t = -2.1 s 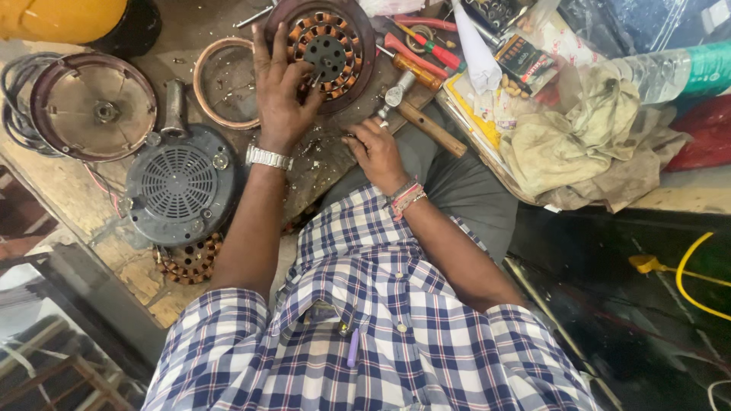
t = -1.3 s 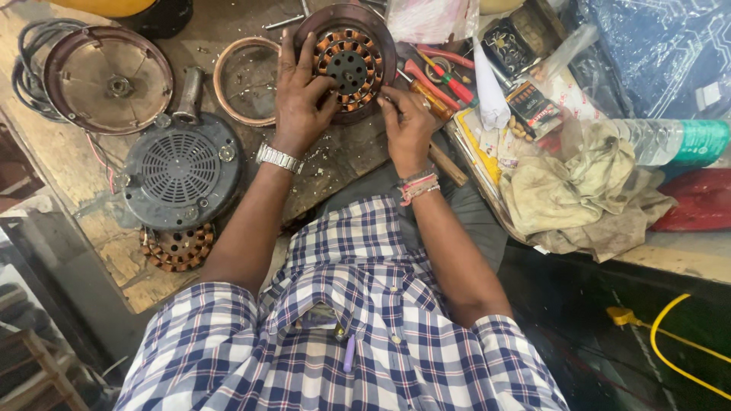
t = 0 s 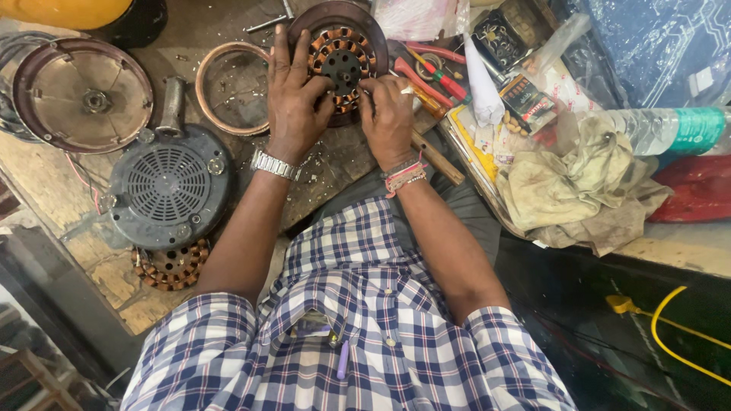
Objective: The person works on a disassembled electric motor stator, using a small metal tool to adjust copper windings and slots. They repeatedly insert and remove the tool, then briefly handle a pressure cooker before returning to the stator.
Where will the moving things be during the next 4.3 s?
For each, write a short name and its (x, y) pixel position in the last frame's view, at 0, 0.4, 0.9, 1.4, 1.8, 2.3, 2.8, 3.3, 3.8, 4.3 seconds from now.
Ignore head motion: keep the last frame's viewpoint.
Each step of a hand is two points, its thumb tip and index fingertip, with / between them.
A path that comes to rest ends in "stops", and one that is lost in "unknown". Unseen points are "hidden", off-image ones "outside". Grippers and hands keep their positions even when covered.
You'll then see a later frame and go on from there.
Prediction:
small thin metal tool: (358, 89) (357, 88) (348, 85) (345, 87) (346, 84) (346, 83) (344, 79) (346, 79) (345, 85) (355, 86)
right hand: (363, 92)/(365, 83) (363, 93)/(365, 85) (352, 93)/(357, 82) (347, 95)/(353, 83) (350, 94)/(350, 82) (350, 92)/(352, 81) (345, 90)/(353, 85) (344, 90)/(354, 79) (345, 90)/(355, 79) (358, 88)/(363, 80)

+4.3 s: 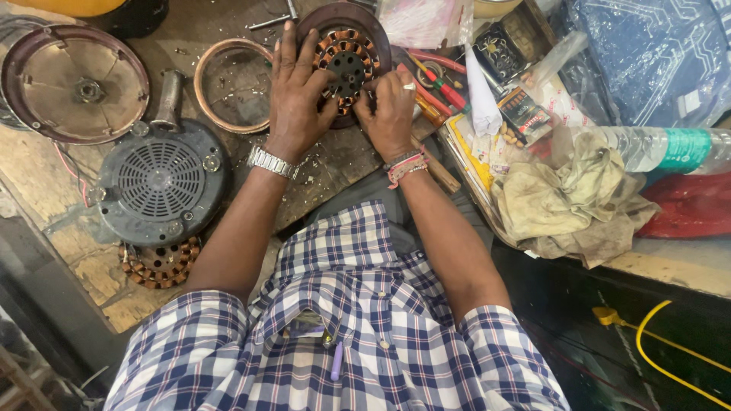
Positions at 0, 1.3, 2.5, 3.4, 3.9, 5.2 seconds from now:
small thin metal tool: (362, 89) (347, 150) (346, 147) (347, 146) (380, 106) (361, 92)
left hand: (331, 96)/(330, 80) (328, 94)/(323, 90) stops
right hand: (364, 91)/(371, 83) (348, 154)/(354, 147) (345, 154)/(350, 143) (349, 155)/(349, 141) (381, 113)/(387, 103) (365, 95)/(370, 85)

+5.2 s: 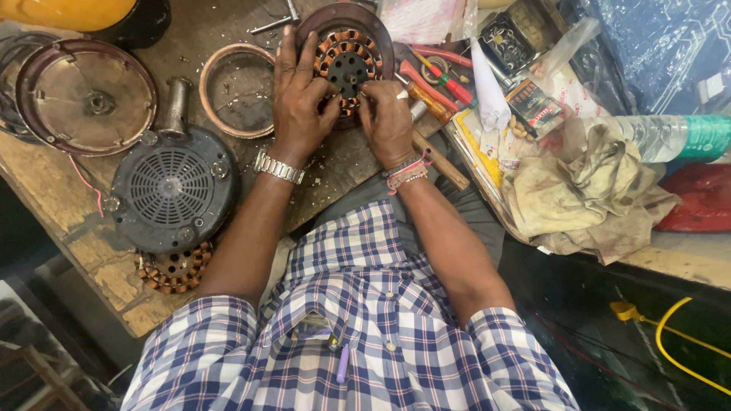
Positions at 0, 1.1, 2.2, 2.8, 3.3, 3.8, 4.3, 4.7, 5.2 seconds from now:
small thin metal tool: (360, 94) (354, 139) (358, 93) (361, 95) (356, 91) stops
right hand: (364, 96)/(368, 86) (356, 149)/(357, 135) (362, 97)/(367, 91) (365, 102)/(369, 90) (349, 104)/(364, 83) (354, 95)/(361, 79) (354, 96)/(362, 85) (355, 97)/(358, 82) (357, 90)/(370, 91)

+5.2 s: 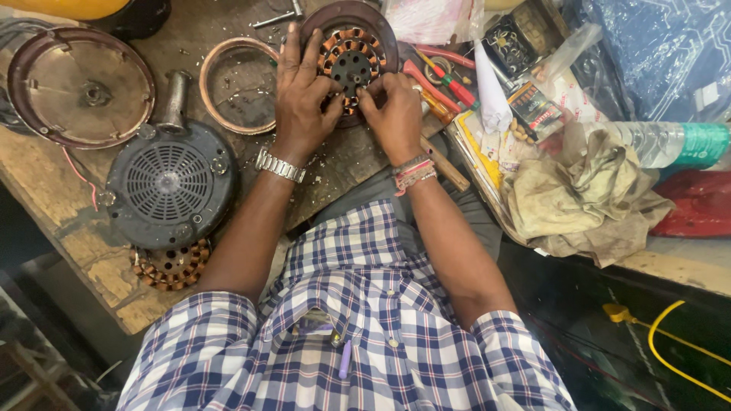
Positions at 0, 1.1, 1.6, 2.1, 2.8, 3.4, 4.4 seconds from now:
right hand: (362, 90)/(375, 92) (364, 95)/(373, 84) (363, 94)/(367, 82) (361, 92)/(366, 80) (361, 90)/(366, 80) (367, 91)/(372, 83) (358, 92)/(366, 88)

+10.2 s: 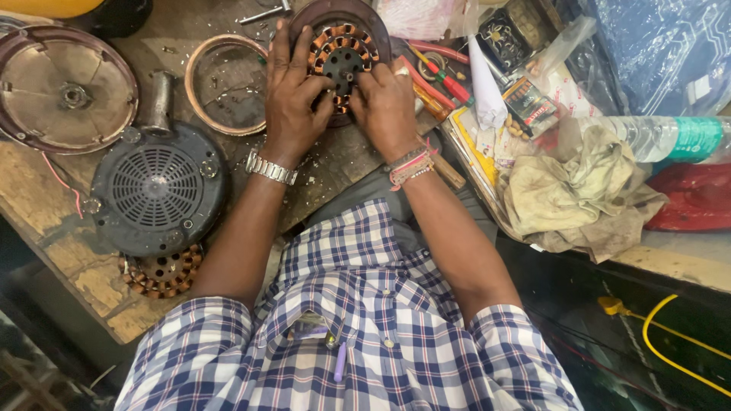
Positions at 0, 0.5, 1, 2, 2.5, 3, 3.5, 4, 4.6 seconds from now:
small thin metal tool: (352, 86) (349, 81) (351, 83) (347, 151) stops
right hand: (354, 92)/(361, 87) (351, 90)/(357, 87) (352, 90)/(360, 83) (346, 153)/(351, 147) (346, 157)/(349, 152) stops

